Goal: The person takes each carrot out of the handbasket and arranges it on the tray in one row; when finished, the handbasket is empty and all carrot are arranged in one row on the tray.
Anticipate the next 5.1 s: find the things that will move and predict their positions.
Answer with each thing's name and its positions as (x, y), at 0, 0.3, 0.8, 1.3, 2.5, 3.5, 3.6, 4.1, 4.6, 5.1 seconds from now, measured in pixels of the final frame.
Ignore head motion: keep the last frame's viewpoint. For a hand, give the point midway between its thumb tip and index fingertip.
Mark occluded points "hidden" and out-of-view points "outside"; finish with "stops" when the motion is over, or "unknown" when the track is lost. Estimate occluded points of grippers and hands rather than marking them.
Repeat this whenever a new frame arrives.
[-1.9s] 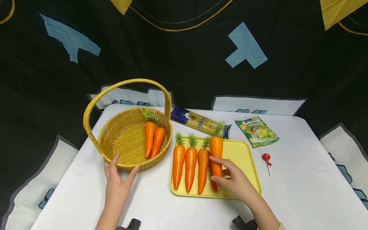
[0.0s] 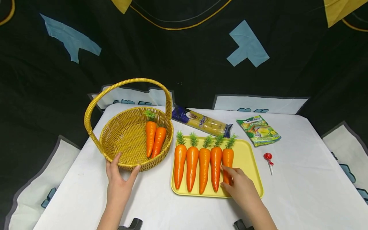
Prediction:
orange toy carrot with green leaves: (150, 137) (150, 137) (150, 137) (150, 137) (149, 137) (143, 136) (143, 136) (143, 136) (144, 130) (153, 126)
right hand: (216, 174) (217, 169) (203, 154) (169, 139) (141, 134) (134, 138) (134, 138) (134, 136) (136, 131) (144, 129)

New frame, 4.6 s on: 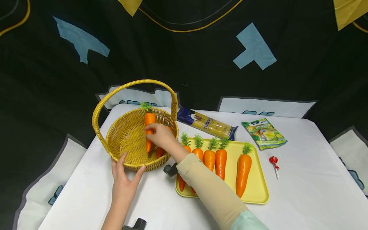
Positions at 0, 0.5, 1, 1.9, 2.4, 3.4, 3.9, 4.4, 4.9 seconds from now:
orange toy carrot with green leaves: (149, 130) (159, 127) (182, 140) (258, 168) (250, 169) (246, 172) stops
right hand: (141, 132) (150, 130) (175, 144) (247, 168) (241, 169) (236, 174) stops

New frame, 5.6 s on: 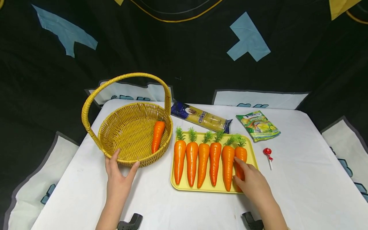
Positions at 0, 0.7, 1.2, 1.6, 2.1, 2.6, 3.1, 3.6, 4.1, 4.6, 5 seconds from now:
orange toy carrot without leaves: (158, 135) (158, 135) (158, 135) (158, 135) (156, 137) (154, 136) (153, 136) (151, 134) (148, 128) (164, 124) (202, 130)
right hand: (229, 167) (211, 144) (169, 128) (151, 129) (146, 132) (147, 139) (145, 142) (143, 138) (139, 130) (156, 127) (192, 133)

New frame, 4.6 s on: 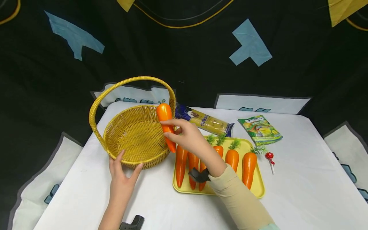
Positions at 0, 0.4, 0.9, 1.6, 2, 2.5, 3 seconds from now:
orange toy carrot without leaves: (167, 126) (204, 132) (250, 150) (258, 166) (254, 166) stops
right hand: (159, 129) (195, 136) (241, 149) (249, 165) (244, 165) stops

